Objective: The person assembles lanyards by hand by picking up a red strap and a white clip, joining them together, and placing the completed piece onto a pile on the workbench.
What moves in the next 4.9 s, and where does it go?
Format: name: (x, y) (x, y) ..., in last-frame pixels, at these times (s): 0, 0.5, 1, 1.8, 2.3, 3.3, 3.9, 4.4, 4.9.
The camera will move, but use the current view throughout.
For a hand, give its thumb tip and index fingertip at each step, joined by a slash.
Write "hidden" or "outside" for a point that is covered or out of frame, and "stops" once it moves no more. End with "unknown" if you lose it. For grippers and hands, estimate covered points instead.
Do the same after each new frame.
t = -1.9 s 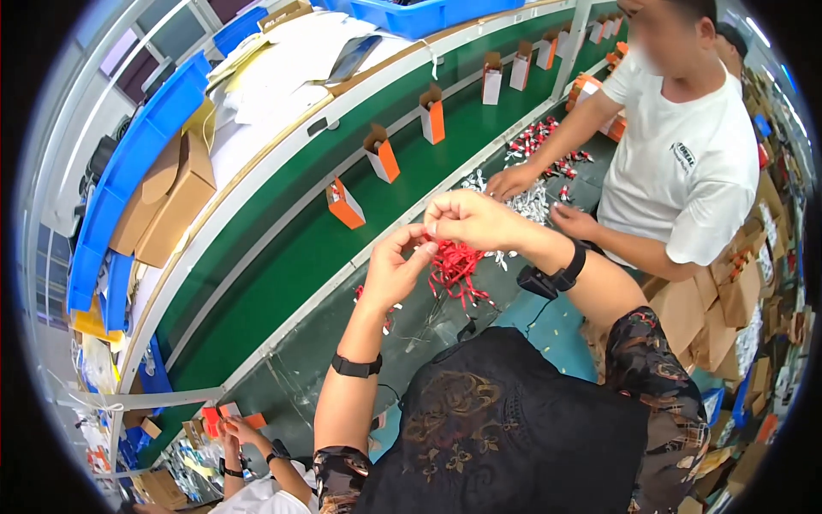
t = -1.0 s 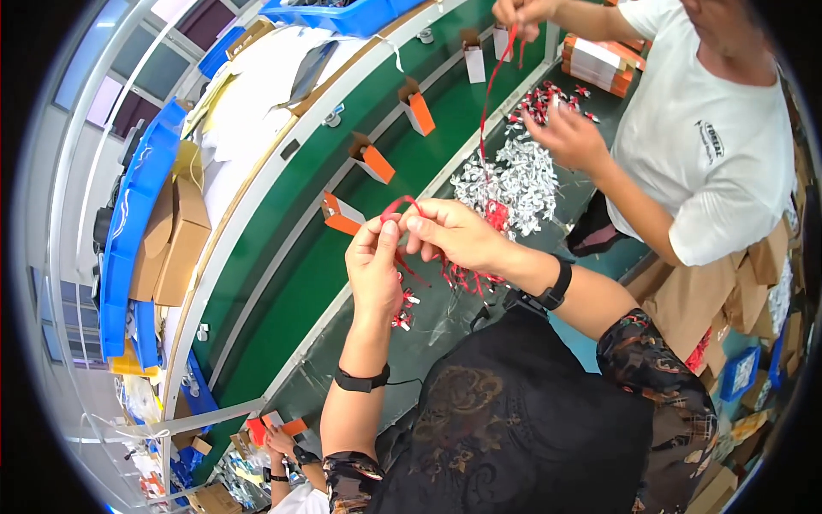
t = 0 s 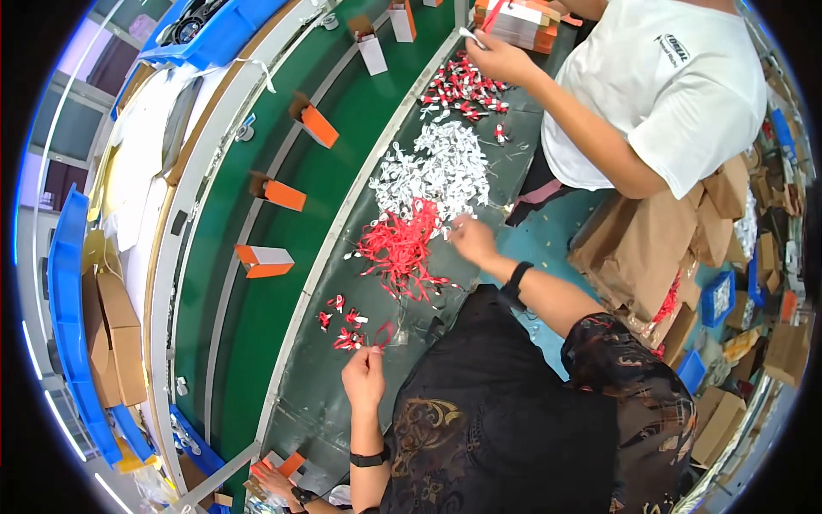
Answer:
red lanyard strap: (384, 334) (374, 339) (385, 339) (356, 334) (351, 342) (336, 397) (320, 383) (317, 383) (342, 410)
small white clip: hidden hidden (463, 198) (400, 228) (371, 316) (291, 370) (309, 384) (309, 386) (336, 410)
left hand: (372, 349)/(375, 352) (364, 358)/(371, 362) (379, 346)/(385, 348) (384, 321)/(375, 320) (374, 334)/(368, 334) (333, 349)/(357, 331) (353, 354)/(356, 352) (353, 358)/(358, 357) (362, 374)/(365, 373)
right hand: (445, 238)/(454, 230) (467, 195)/(468, 200) (462, 193)/(458, 188) (413, 228)/(407, 217) (394, 301)/(388, 293) (344, 340)/(330, 337) (337, 352)/(340, 347) (344, 364)/(346, 361) (371, 387)/(369, 387)

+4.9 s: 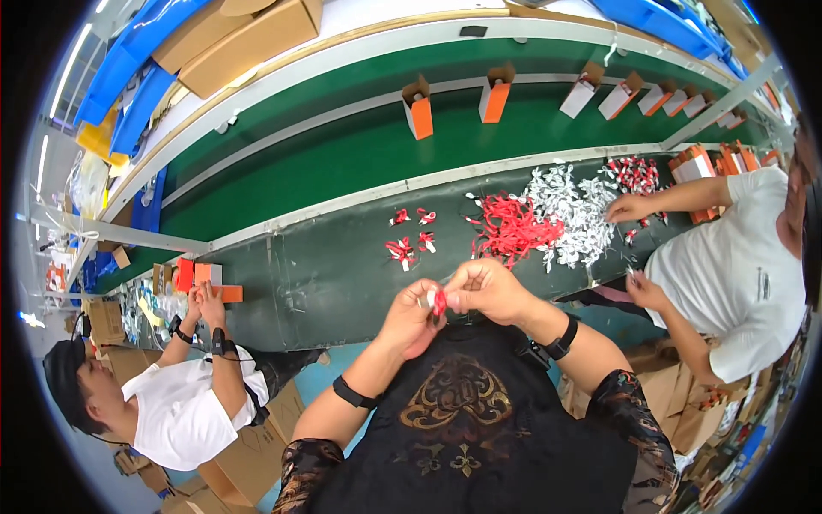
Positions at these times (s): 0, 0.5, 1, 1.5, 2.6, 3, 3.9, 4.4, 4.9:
red lanyard strap: (439, 302) (423, 298) (392, 272) stops
small white clip: (432, 297) (414, 297) (396, 273) (398, 280) stops
red lanyard strap: hidden hidden hidden (514, 269) (548, 169) (486, 185) (464, 264) (457, 288) (464, 287)
left hand: (435, 288)/(438, 289) (423, 303)/(432, 300) (398, 281)/(387, 271) (402, 316)/(392, 309) (431, 196)/(441, 212) (457, 186)/(481, 188) (483, 301)/(490, 267) (413, 298)/(411, 307) (431, 292)/(428, 300)
right hand: (448, 304)/(444, 304) (445, 326)/(441, 318) (515, 320)/(512, 312) (523, 272)/(523, 269) (638, 157)/(630, 137) (509, 252)/(478, 232) (452, 267)/(458, 249) (521, 268)/(521, 265) (542, 275)/(549, 275)

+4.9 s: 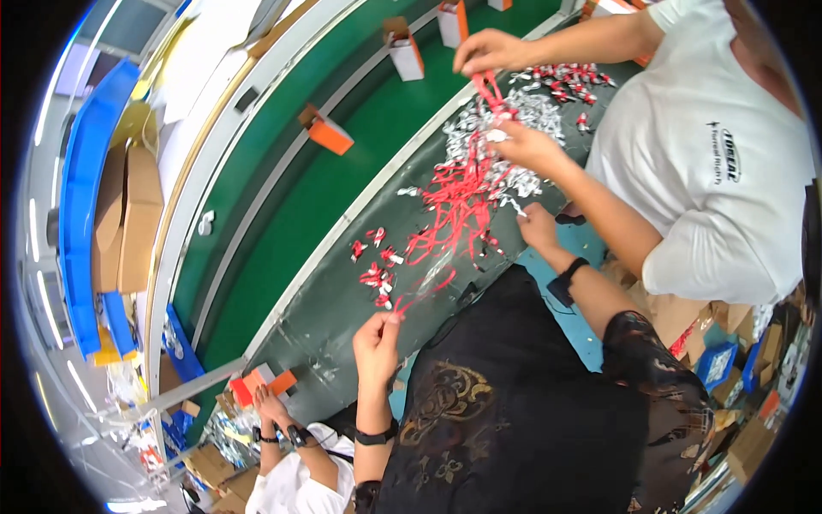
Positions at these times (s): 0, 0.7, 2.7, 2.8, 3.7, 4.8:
red lanyard strap: (424, 293) (393, 308) (417, 316) (419, 323) (389, 258) hidden
small white clip: (518, 208) (408, 302) (423, 325) (423, 333) (395, 252) hidden
left hand: (393, 317)/(399, 322) (394, 313)/(391, 317) (410, 313)/(412, 307) (407, 314)/(409, 308) (394, 268)/(380, 245) (374, 335)/(372, 331)
right hand: (515, 217)/(523, 212) (404, 320)/(403, 308) (432, 321)/(429, 317) (428, 322)/(425, 319) (397, 268)/(378, 239) outside

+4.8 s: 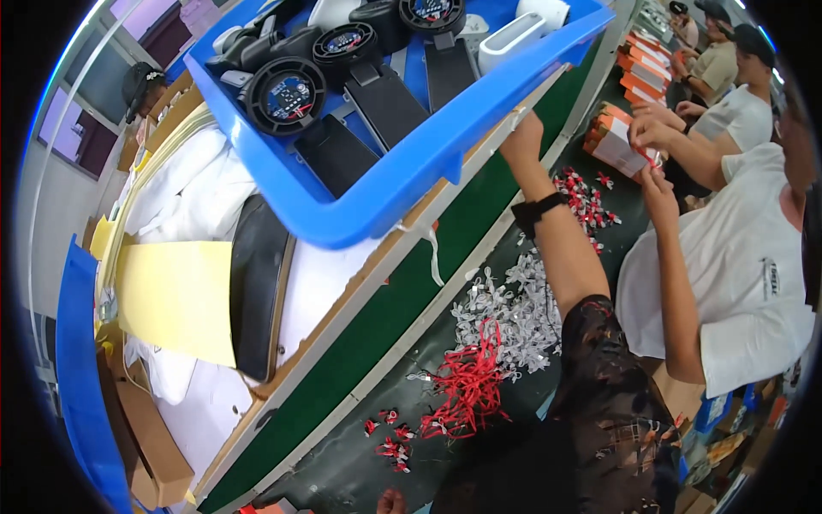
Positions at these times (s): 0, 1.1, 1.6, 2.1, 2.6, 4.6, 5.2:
red lanyard strap: hidden hidden (451, 427) (460, 421) outside outside (380, 506)
small white clip: hidden (510, 363) (530, 390) (542, 420) (498, 411) outside (419, 504)
left hand: (400, 496)/(395, 489) (433, 494)/(423, 481) (446, 443)/(444, 443) (457, 437)/(455, 440) outside outside outside/(376, 503)
right hand: (499, 113)/(505, 106) (512, 373)/(519, 362) (536, 396)/(538, 384) (546, 422)/(542, 414) (506, 413)/(497, 407) outside (422, 507)/(409, 498)

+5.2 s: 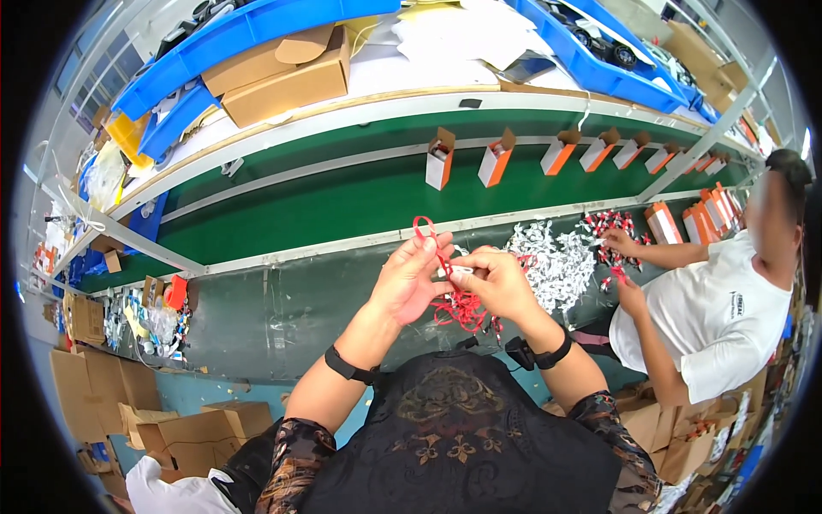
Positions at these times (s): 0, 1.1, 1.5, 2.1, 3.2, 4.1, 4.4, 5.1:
red lanyard strap: (433, 247) (461, 281) (446, 275) (457, 283) (475, 270) (478, 273) (457, 288) (441, 307)
small white clip: (459, 272) (458, 263) (455, 278) (467, 270) (481, 256) (489, 263) (470, 273) (447, 287)
left hand: (427, 242)/(436, 238) (457, 296)/(453, 291) (445, 286)/(445, 291) (456, 301)/(457, 303) (459, 321)/(470, 317) (452, 307)/(455, 305) (455, 317)/(456, 313) (446, 319)/(445, 315)
right hand: (459, 276)/(455, 262) (471, 266)/(464, 255) (450, 295)/(449, 287) (461, 285)/(459, 281) (493, 251)/(485, 252) (490, 262)/(483, 261) (465, 272)/(460, 271) (440, 294)/(441, 297)

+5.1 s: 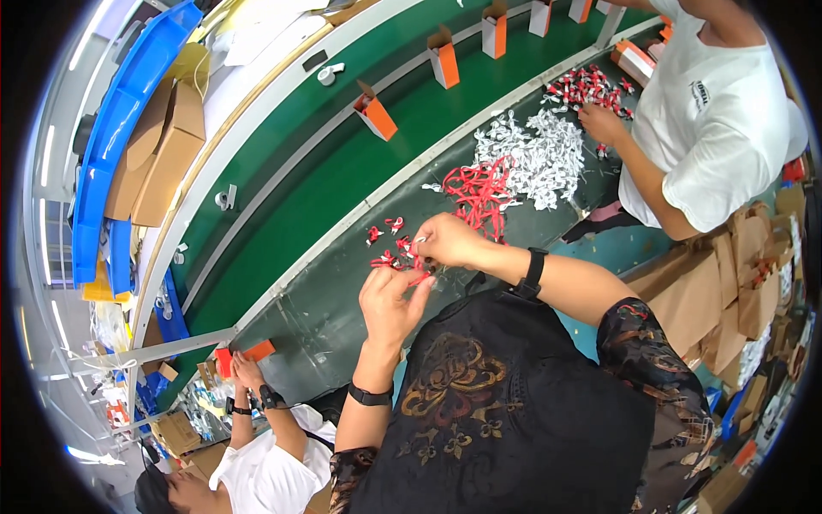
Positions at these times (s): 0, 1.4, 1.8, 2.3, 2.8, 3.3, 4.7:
red lanyard strap: (419, 266) (436, 242) (432, 222) (421, 232) (409, 224) (528, 18) hidden
small white clip: (420, 240) (443, 216) (438, 206) (429, 221) (415, 227) (521, 20) hidden
left hand: (425, 279)/(419, 278) (426, 281)/(416, 272) (430, 256)/(426, 245) (415, 237)/(412, 223) (401, 223)/(412, 218) (380, 259)/(385, 258) (403, 321)/(406, 316)
right hand: (415, 251)/(419, 252) (438, 216)/(438, 217) (433, 210)/(431, 208) (426, 224)/(418, 220) (428, 230)/(411, 217) (529, 23)/(529, 20) (469, 257)/(480, 247)

